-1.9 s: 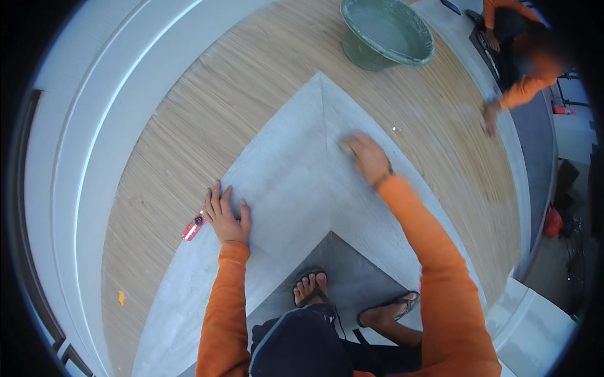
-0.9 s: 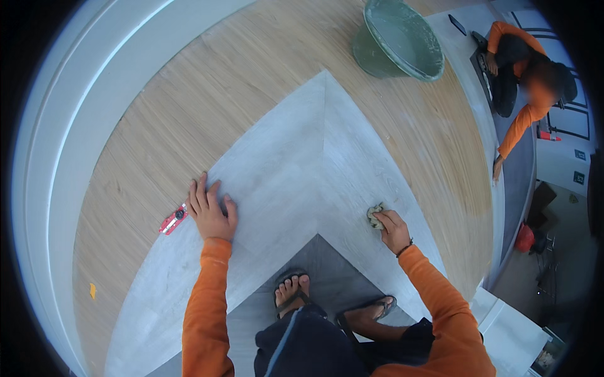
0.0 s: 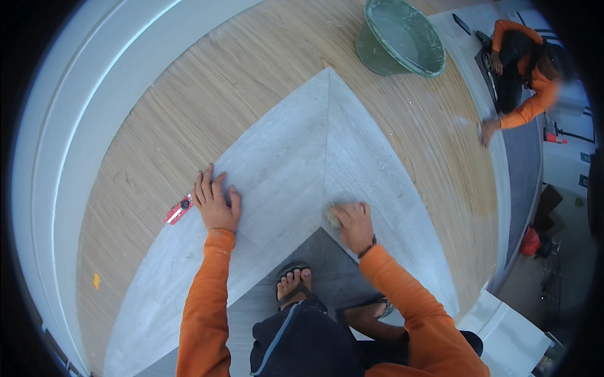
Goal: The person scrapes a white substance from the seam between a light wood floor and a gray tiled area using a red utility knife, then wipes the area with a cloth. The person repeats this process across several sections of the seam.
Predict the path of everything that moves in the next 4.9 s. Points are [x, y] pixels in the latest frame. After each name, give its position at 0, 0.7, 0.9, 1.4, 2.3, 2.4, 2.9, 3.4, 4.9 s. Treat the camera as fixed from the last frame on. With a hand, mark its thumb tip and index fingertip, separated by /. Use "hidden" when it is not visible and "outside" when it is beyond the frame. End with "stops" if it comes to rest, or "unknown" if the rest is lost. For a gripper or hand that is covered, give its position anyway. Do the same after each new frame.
beige cloth rag: [333, 215] [326, 205] [328, 240] [330, 87] [300, 129] [321, 166] [378, 230] [295, 141] [395, 255]
right hand: [343, 223]/[332, 211] [336, 212]/[327, 197] [337, 245]/[328, 235] [338, 93]/[331, 81] [312, 139]/[303, 127] [335, 174]/[324, 160] [384, 239]/[378, 225] [308, 152]/[302, 142] [397, 263]/[399, 255]

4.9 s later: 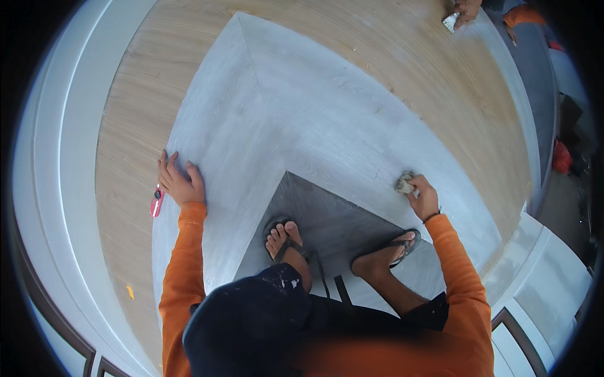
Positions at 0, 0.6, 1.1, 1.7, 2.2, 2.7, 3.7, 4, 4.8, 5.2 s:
beige cloth rag: [405, 184] [248, 81] [371, 136] [288, 83] [304, 89] [391, 149] [400, 156] [368, 125] [337, 106] [406, 138]
right hand: [410, 193]/[409, 183] [258, 80]/[256, 74] [376, 144]/[372, 133] [299, 84]/[289, 74] [313, 96]/[309, 87] [397, 157]/[392, 141] [403, 171]/[396, 155] [379, 130]/[366, 121] [348, 114]/[341, 99] [412, 146]/[406, 133]

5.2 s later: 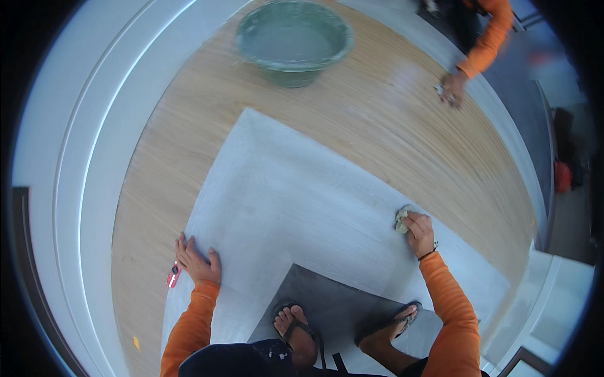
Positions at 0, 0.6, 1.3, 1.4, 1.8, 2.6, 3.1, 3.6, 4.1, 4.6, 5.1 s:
beige cloth rag: [402, 221] [246, 107] [311, 283] [307, 274] [267, 155] [418, 267] [409, 281] [313, 298] stops
red utility knife: [175, 274] [175, 274] [175, 274] [175, 274] [175, 274] [175, 274] [179, 254] [323, 300] [389, 268] [408, 281] [392, 276]
left hand: [208, 250]/[191, 237] [216, 252]/[197, 239] [210, 245]/[194, 235] [210, 245]/[194, 235] [212, 246]/[197, 236] [207, 239]/[195, 231] [180, 259]/[174, 248] [298, 294]/[307, 285] [313, 325]/[322, 323] stops
right hand: [409, 226]/[402, 217] [254, 107]/[250, 105] [315, 291]/[309, 284] [313, 281]/[306, 274] [271, 156]/[263, 151] [414, 282]/[419, 274] [406, 295]/[411, 283] [329, 305]/[336, 267] [386, 277]/[386, 264] [401, 278]/[403, 272] [390, 286]/[393, 278]

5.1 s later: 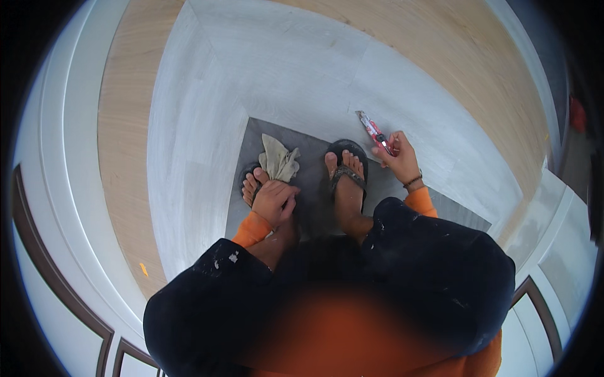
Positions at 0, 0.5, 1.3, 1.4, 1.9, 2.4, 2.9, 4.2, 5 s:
red utility knife: [376, 134] [370, 119] [367, 114] [367, 115] [363, 117] [365, 108] [370, 140] [356, 130] [359, 130]
right hand: [377, 149]/[380, 141] [376, 125]/[365, 110] [374, 124]/[358, 110] [373, 124]/[358, 111] [368, 126]/[352, 111] [364, 117]/[354, 99] [370, 137]/[367, 130] [354, 130]/[360, 137] [354, 131]/[362, 138]

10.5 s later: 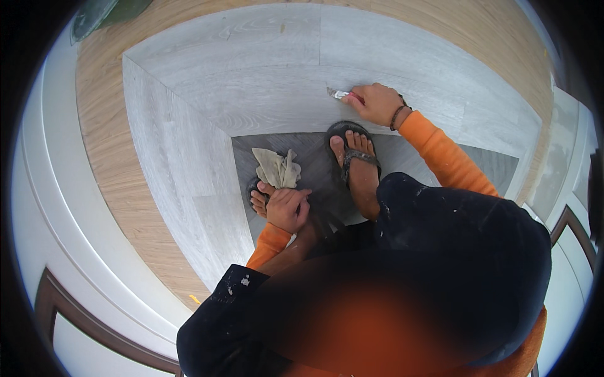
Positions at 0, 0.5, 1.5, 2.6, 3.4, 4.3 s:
red utility knife: [347, 97] [343, 97] [359, 109] [347, 103] [357, 73] [349, 111]
left hand: [304, 200]/[308, 193] [304, 201]/[309, 193] [304, 201]/[309, 194] [304, 199]/[308, 192] [314, 185]/[311, 178] [301, 205]/[304, 200]
right hand: [345, 100]/[357, 102] [343, 99]/[355, 105] [359, 112]/[365, 113] [343, 107]/[350, 109] [360, 83]/[362, 78] [349, 118]/[350, 106]

